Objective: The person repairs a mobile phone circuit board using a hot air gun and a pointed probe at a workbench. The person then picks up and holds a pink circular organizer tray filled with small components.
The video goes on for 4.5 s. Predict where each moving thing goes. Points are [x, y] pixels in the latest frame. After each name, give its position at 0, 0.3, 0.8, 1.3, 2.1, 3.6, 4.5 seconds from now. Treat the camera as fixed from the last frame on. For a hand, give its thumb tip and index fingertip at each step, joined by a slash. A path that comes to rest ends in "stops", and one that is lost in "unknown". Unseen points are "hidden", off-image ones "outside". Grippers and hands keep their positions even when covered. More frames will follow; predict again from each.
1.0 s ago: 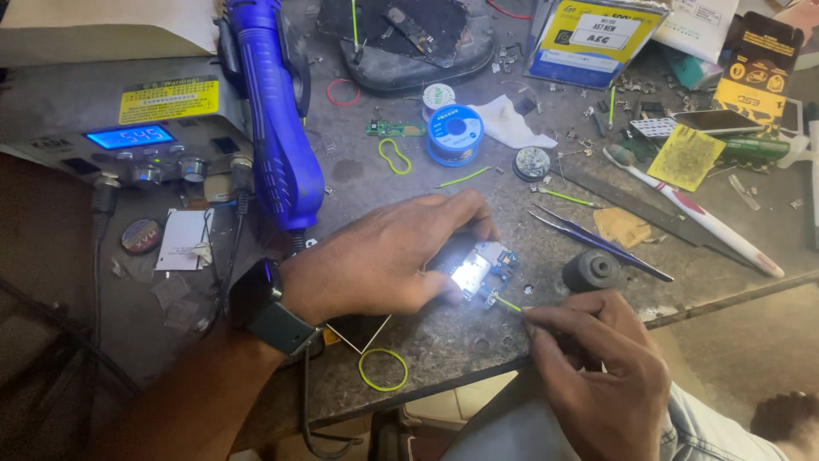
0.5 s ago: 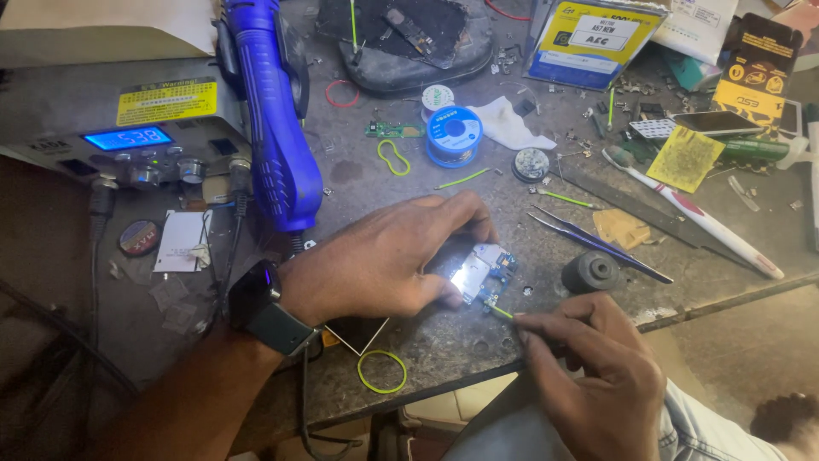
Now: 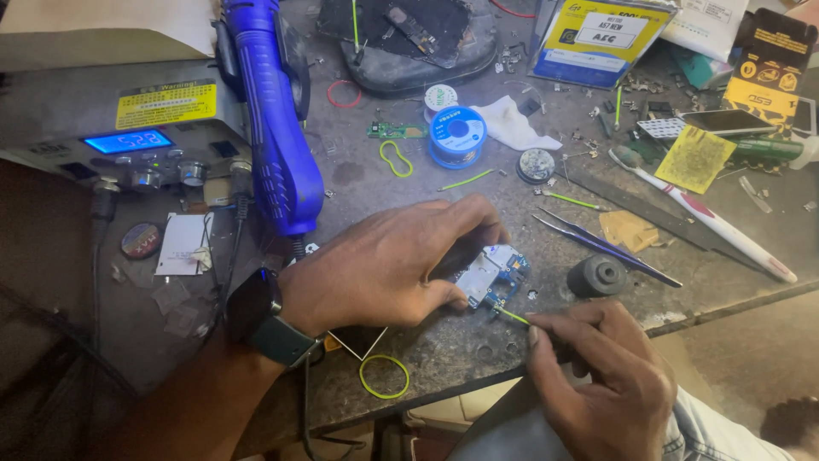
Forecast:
small blue phone circuit board: [490, 275] [491, 275] [491, 275] [486, 279] [481, 281] [475, 289] [475, 289]
thin green pointed probe: [513, 316] [510, 316] [508, 311] [509, 320] [523, 330] [589, 172] [589, 172]
pink circular organizer tray: hidden hidden hidden hidden hidden [458, 308] [502, 410]
left hand: [463, 311]/[488, 235] [463, 309]/[490, 234] [465, 310]/[489, 235] [460, 313]/[487, 236] [456, 313]/[489, 241] [417, 302]/[416, 304] [416, 438]/[432, 421]
right hand: [536, 337]/[537, 313] [534, 339]/[539, 313] [532, 341]/[532, 313] [528, 346]/[531, 318] [548, 351]/[552, 328] outside outside

